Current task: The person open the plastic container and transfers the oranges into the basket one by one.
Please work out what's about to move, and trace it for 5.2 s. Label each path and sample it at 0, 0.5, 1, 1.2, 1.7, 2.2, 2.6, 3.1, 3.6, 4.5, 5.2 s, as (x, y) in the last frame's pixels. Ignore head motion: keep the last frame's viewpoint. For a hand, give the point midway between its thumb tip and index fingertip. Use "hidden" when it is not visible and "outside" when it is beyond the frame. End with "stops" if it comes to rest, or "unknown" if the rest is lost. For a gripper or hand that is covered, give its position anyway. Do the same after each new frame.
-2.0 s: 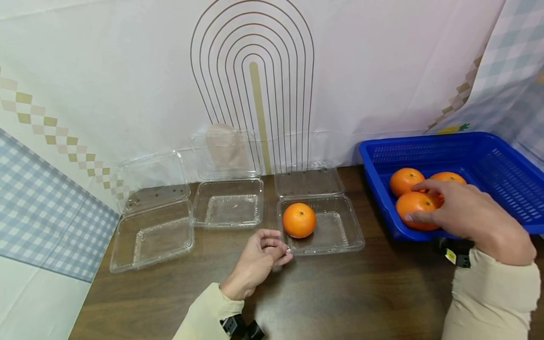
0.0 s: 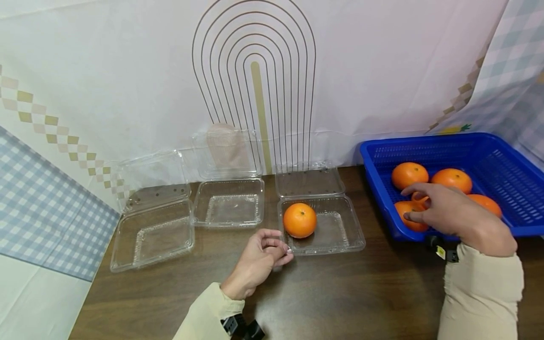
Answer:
right hand: (407, 204) (398, 199) (385, 197) (382, 198) (370, 200) (362, 200) (354, 201) (344, 203) (335, 204) (321, 211) (312, 217)

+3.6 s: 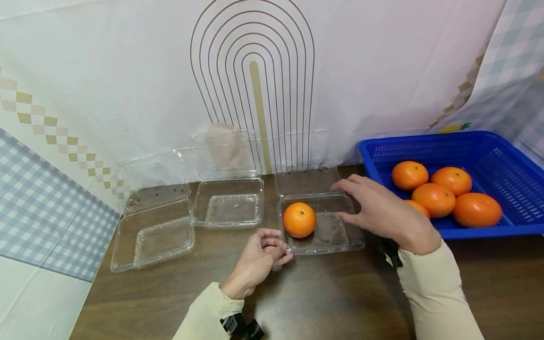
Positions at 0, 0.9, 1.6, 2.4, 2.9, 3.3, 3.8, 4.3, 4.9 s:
right hand: (335, 203) (321, 210) (311, 216) (302, 222) (298, 222) (296, 224) (295, 224) (296, 227) (297, 228)

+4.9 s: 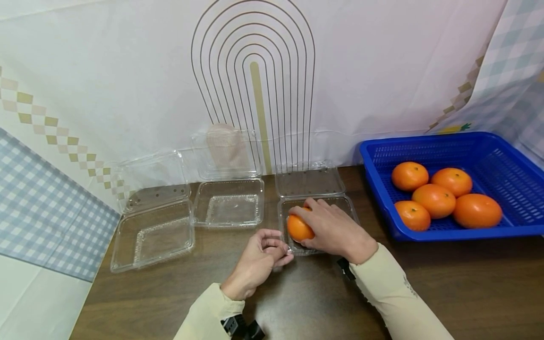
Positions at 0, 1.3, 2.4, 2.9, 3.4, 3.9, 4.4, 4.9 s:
orange: (303, 226) (306, 222) (312, 221) (315, 220) stops
right hand: (297, 229) (301, 227) (308, 223) (310, 223) stops

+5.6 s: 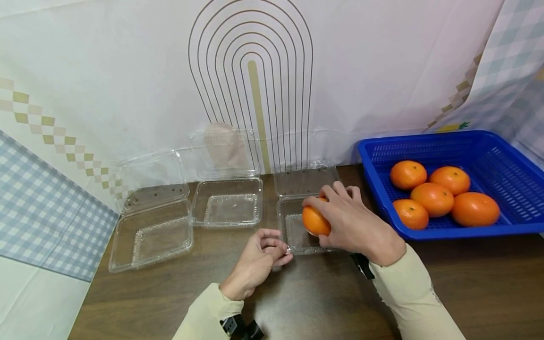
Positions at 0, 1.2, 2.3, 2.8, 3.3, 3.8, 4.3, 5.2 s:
orange: (318, 217) (316, 214) (317, 211) (322, 210) (330, 207) (339, 205) (349, 202) (371, 199)
right hand: (312, 222) (309, 217) (311, 215) (315, 213) (323, 210) (331, 206) (340, 203) (362, 198)

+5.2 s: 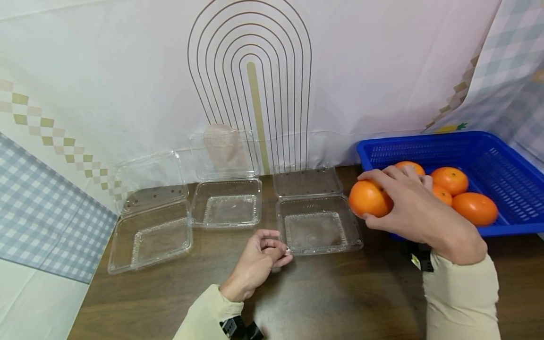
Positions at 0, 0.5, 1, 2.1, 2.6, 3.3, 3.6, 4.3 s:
orange: (370, 199) (384, 198) (400, 197) (417, 207) (417, 209) (416, 208) (414, 207) (410, 216)
right hand: (360, 198) (375, 195) (392, 193) (412, 199) (414, 199) (411, 203) (412, 204) (405, 202)

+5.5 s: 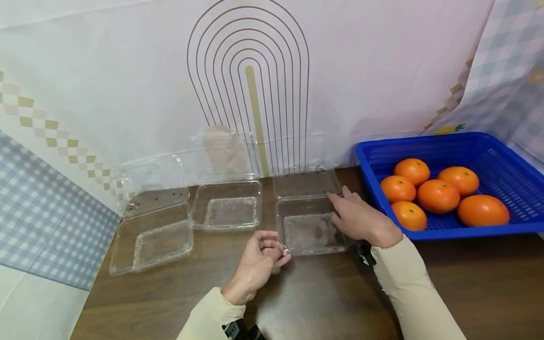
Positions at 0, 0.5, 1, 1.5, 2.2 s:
clear plastic clamshell container: (315, 213) (312, 214) (308, 208) (307, 195) (297, 188)
left hand: (283, 243) (282, 244) (280, 237) (276, 229) (283, 234)

